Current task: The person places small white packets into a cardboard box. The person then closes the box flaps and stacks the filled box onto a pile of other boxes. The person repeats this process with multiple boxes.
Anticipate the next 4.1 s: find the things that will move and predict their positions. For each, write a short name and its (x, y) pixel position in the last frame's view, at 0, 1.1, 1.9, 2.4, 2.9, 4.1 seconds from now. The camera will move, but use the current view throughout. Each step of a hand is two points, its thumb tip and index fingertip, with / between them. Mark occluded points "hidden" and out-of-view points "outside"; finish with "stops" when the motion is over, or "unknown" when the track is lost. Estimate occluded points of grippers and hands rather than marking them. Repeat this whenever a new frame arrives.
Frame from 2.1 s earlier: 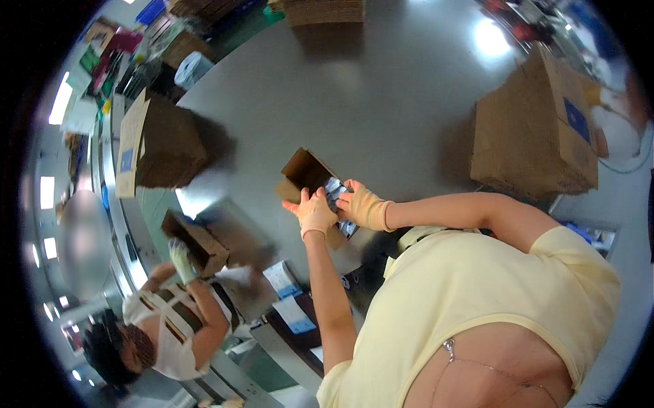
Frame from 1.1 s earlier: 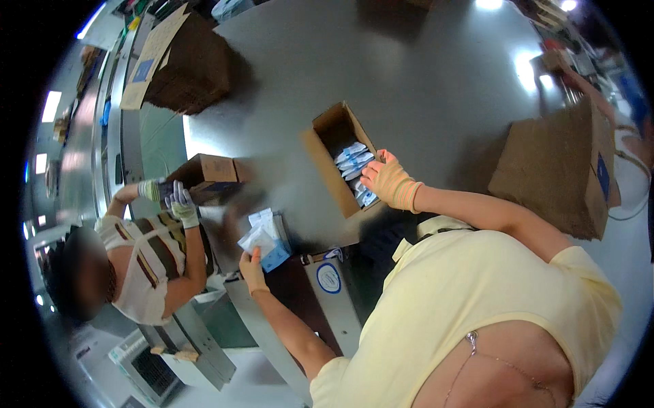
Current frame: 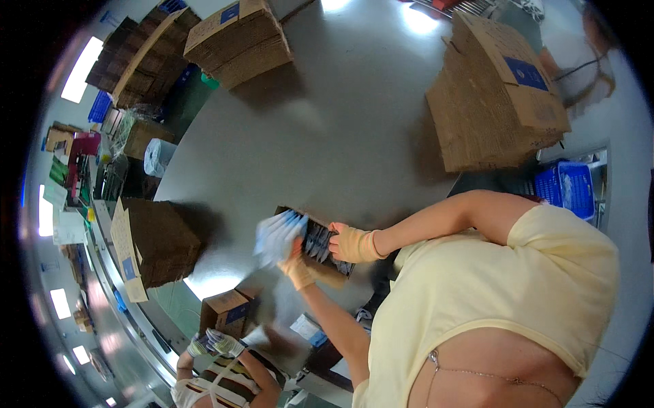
small cardboard box with blue label: (315, 248) (309, 241) (408, 33) (426, 4) stops
small cardboard box with blue label: (516, 69) (516, 69) (516, 69) (510, 74) (500, 61) (336, 235)
bunch of white and blue packets: (280, 237) (295, 223) hidden hidden hidden hidden
left hand: (291, 241)/(275, 236) (302, 248)/(298, 240) (329, 241)/(325, 236) (467, 92)/(460, 73) (483, 98)/(458, 62) (328, 263)/(319, 264)
right hand: (347, 250)/(344, 247) (354, 260)/(355, 258) (402, 68)/(407, 55) (543, 85)/(555, 90) (529, 98)/(555, 92) (379, 234)/(368, 233)

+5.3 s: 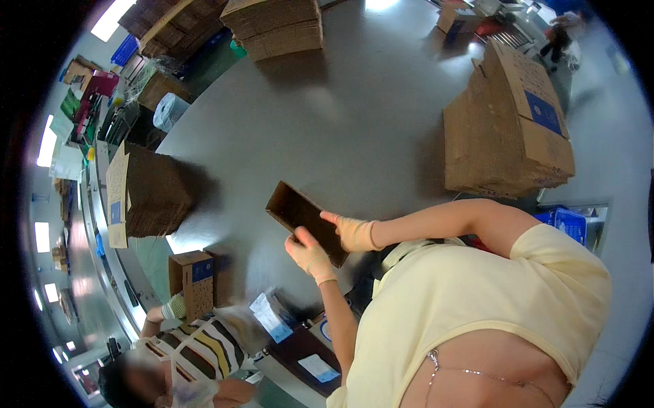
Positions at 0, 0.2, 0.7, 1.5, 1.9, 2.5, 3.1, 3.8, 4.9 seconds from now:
small cardboard box with blue label: (307, 221) (299, 231) (295, 221) (304, 217) (309, 209) (310, 208) (313, 198) (313, 201) (318, 194)
left hand: (301, 229)/(294, 235) (289, 247)/(295, 240) (311, 241)/(293, 225) (339, 306)/(333, 304) (338, 305)/(335, 302) (341, 305)/(337, 302) (340, 303)/(337, 301) (339, 304)/(338, 303) (369, 393)/(351, 397)
right hand: (352, 242)/(342, 234) (355, 239)/(350, 238) (347, 241)/(342, 239) (354, 235)/(355, 232) (353, 235)/(355, 231) stops

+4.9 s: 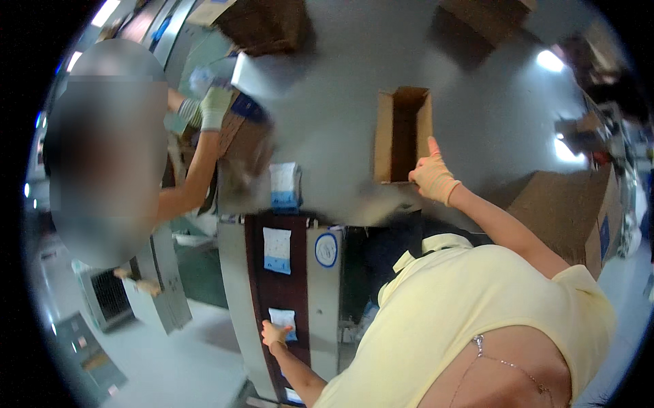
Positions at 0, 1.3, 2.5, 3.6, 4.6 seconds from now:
small cardboard box with blue label: (404, 136) (392, 135) (391, 130) (387, 151) (390, 150)
bunch of white and blue packets: (285, 187) (352, 129) (406, 168) (408, 176) (408, 176)
bunch of white and blue packets: hidden hidden (294, 189) (277, 198) (374, 126)
left hand: (288, 331)/(269, 323) (345, 146)/(333, 130) (377, 190)/(389, 162) (263, 207)/(257, 208) (382, 144)/(376, 123)
right hand: (420, 189)/(417, 182) (421, 188)/(417, 183) (407, 194)/(401, 159) (418, 195)/(407, 174) (411, 196)/(405, 179)

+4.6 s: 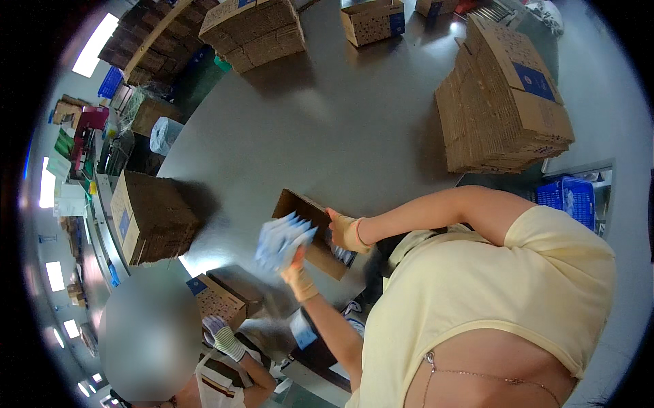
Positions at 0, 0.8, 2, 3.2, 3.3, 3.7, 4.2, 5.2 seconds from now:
small cardboard box with blue label: (315, 233) (315, 224) (320, 219) (302, 227) (305, 223) (300, 224) (301, 221) (397, 44)
bunch of white and blue packets: (284, 241) (320, 223) (316, 224) (316, 224) (316, 224) (316, 224) (316, 224) hidden
bunch of white and blue packets: hidden (291, 317) (291, 317) (252, 268) (254, 250) (291, 206) (294, 196) hidden
left hand: (301, 245)/(284, 235) (331, 242)/(313, 227) (325, 366)/(316, 370) (266, 265)/(249, 260) (271, 244)/(254, 236) (303, 213)/(269, 203) (296, 214)/(289, 210) (331, 235)/(327, 227)
right hand: (361, 244)/(346, 236) (356, 241)/(345, 236) (358, 242)/(357, 241) (347, 253)/(345, 253) (351, 249)/(348, 250) (350, 244)/(347, 244) (344, 246)/(341, 244) (380, 71)/(388, 58)

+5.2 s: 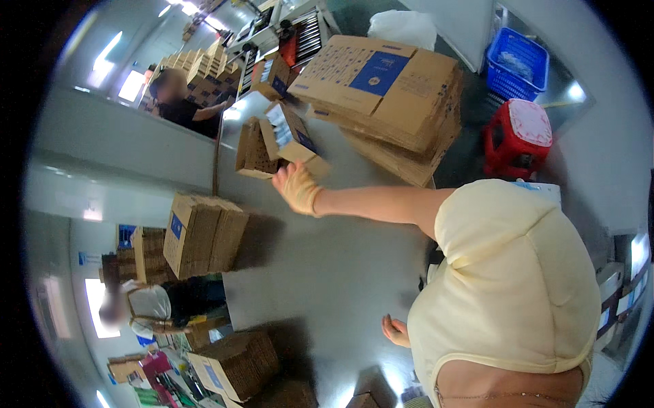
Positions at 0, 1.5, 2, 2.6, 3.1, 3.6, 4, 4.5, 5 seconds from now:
small cardboard box with blue label: (291, 138) (284, 100) stops
small cardboard box with blue label: (375, 76) (321, 301) (372, 313) (359, 306) (372, 317) (369, 319) (362, 318) (374, 321) (372, 318)
left hand: (392, 317)/(385, 313) (360, 315)/(363, 299) (380, 334)/(382, 337) (372, 327)/(369, 315) (379, 326)/(375, 325) (379, 336)/(381, 329) (373, 329)/(360, 343) (389, 322)/(376, 335) (466, 336)/(457, 340)
right hand: (296, 191)/(290, 177) (373, 320)/(352, 307) (401, 292)/(389, 299) (413, 280)/(390, 287) (417, 298)/(415, 293) (416, 301)/(415, 296) (408, 299)/(407, 295) (415, 299)/(413, 296) (417, 294)/(416, 294)

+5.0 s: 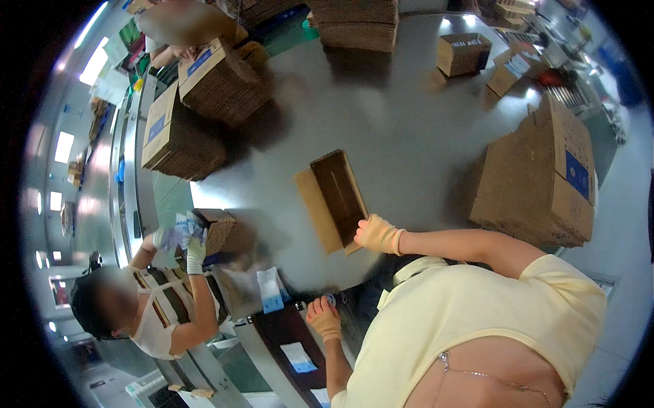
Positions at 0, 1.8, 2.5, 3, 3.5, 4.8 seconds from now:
small cardboard box with blue label: (333, 202) (346, 195) (344, 194) (346, 190) (342, 189) (328, 203)
bunch of white and blue packets: hidden hidden (270, 284) (270, 284) (270, 284) (298, 232)
left hand: (330, 305)/(325, 297) (334, 300)/(329, 296) (333, 301)/(328, 295) (334, 307)/(327, 301) (294, 347)/(287, 348) (307, 233)/(289, 225)
right hand: (369, 240)/(368, 239) (373, 234)/(368, 232) (373, 235)/(369, 233) (374, 229)/(371, 228) (369, 228)/(367, 226) (370, 234)/(367, 233)

